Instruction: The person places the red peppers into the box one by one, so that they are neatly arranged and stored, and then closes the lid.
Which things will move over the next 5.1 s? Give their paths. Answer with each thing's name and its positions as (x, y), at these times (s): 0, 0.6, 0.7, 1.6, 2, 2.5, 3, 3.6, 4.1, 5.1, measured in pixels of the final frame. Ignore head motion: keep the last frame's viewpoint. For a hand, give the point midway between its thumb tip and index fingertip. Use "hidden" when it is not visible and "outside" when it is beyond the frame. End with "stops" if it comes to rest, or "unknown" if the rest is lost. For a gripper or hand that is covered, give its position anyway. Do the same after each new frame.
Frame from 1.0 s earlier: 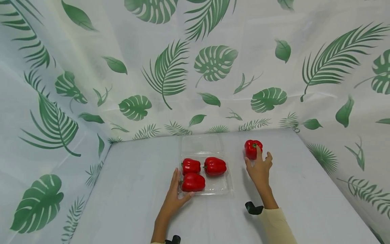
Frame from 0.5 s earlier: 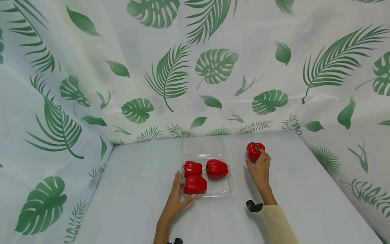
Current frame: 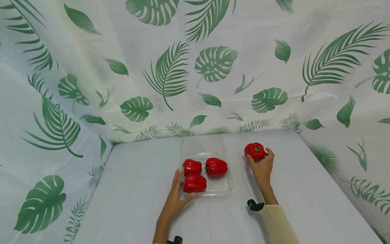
red bell pepper: (255, 152) (245, 155) (241, 157) (219, 180) stops
right hand: (263, 152) (253, 155) (249, 157) (223, 178) (222, 180) (222, 182) (222, 182) (222, 180) (224, 178) (239, 148)

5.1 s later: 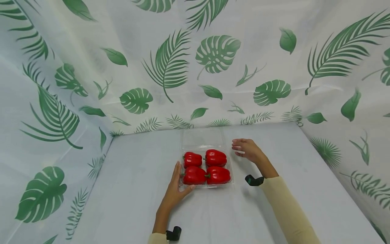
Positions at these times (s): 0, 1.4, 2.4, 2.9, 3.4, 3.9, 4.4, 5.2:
left hand: (194, 173) (194, 174) (184, 172) (187, 176) stops
right hand: (239, 141) (237, 136) (239, 165) (241, 168) (240, 186) (240, 186) (238, 167) (235, 167)

